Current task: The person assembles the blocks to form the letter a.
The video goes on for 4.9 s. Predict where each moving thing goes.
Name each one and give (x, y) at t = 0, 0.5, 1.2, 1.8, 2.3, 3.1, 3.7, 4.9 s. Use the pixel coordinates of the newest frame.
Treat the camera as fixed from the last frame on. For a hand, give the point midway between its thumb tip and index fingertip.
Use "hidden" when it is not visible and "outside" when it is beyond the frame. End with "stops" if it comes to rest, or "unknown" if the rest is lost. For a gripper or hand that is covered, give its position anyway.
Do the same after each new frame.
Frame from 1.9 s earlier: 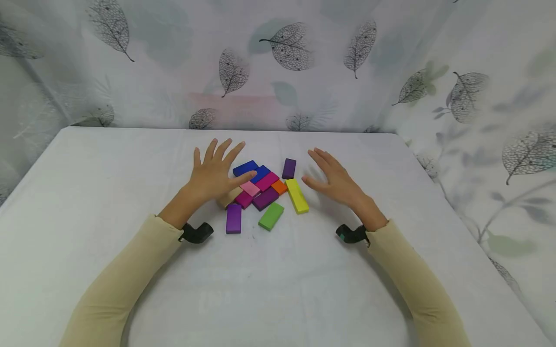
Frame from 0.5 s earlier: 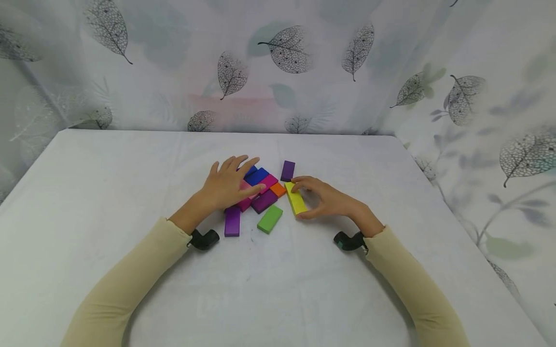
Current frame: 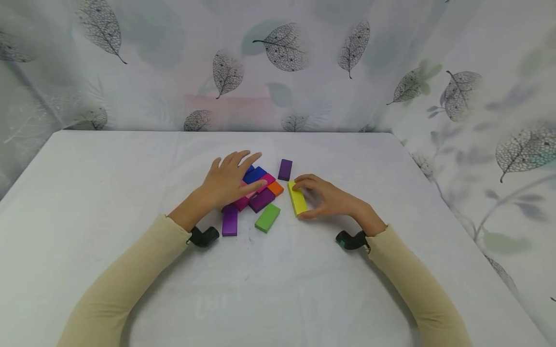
long yellow block: (297, 199) (301, 199) (304, 199) (306, 199) (306, 199) (306, 199) (308, 197) (311, 200)
dark purple block: (285, 170) (285, 170) (285, 170) (287, 168) (289, 166) (289, 167) (294, 171) (300, 187)
left hand: (263, 169) (274, 164) (284, 163) (295, 169) (293, 168) (289, 168) (296, 172) (302, 190)
right hand: (299, 204) (303, 204) (306, 205) (309, 204) (309, 204) (309, 202) stops

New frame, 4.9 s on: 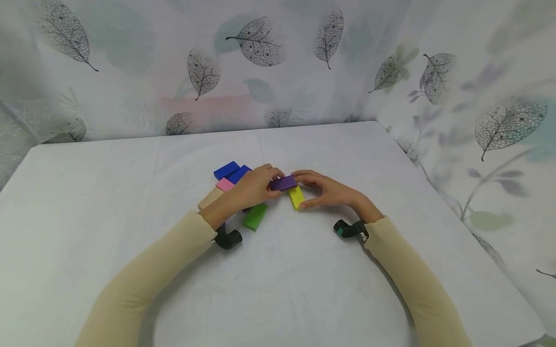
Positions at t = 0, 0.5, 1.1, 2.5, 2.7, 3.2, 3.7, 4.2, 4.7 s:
dark purple block: (283, 183) (285, 187) (274, 184) stops
left hand: (286, 186) (287, 189) (277, 186) (274, 183) (272, 183) (259, 183) (257, 196) (253, 206) (253, 203)

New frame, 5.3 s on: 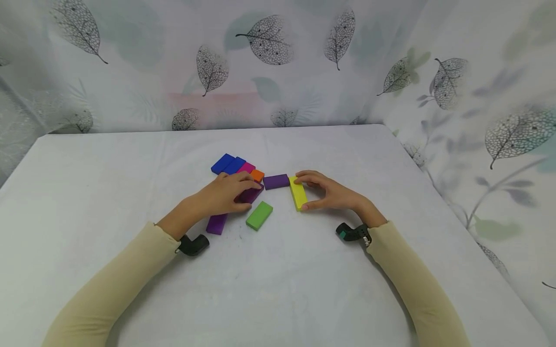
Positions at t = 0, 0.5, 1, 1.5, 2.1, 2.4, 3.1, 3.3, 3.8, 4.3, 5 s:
left hand: (258, 198) (259, 198) (260, 197) (260, 191) (261, 177) (259, 175) (257, 178) (257, 178) (261, 175) stops

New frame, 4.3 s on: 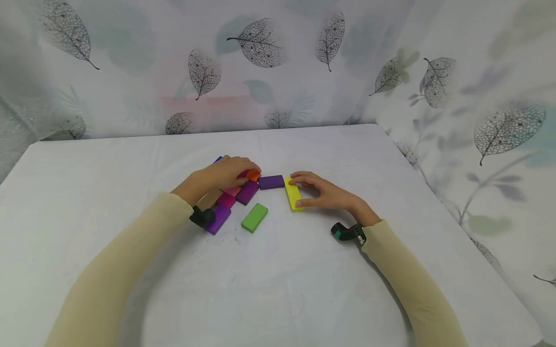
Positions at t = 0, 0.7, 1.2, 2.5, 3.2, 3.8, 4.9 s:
small orange block: (253, 175) (252, 173) (259, 179) (278, 212) (284, 222) (291, 221) (298, 215)
left hand: (256, 178) (256, 175) (263, 180) (282, 215) (287, 225) (294, 224) (300, 219)

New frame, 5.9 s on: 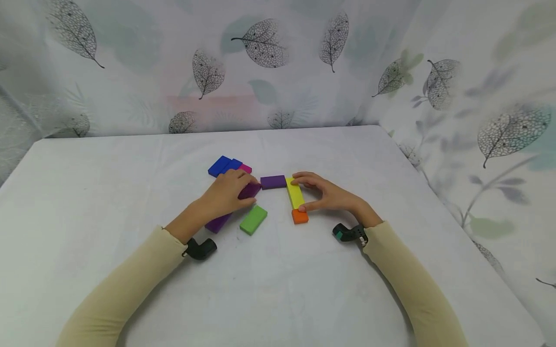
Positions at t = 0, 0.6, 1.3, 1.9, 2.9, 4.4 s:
green block: (254, 220) (254, 220) (254, 220) (254, 220) (254, 220) (265, 220)
left hand: (259, 192) (256, 191) (271, 183) (264, 181) (254, 210) (270, 221)

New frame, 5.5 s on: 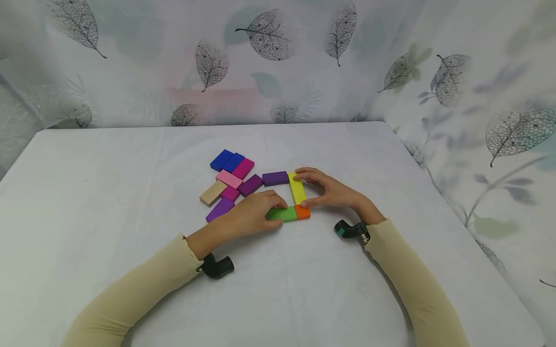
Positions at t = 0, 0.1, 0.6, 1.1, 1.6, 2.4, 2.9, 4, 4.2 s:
bright violet block: (220, 210) (220, 210) (220, 210) (220, 210) (219, 211) (219, 212) (229, 217) (250, 219) (252, 219)
left hand: (287, 216) (287, 216) (287, 217) (278, 214) (259, 215) (228, 211) (237, 219) (257, 222) (260, 223)

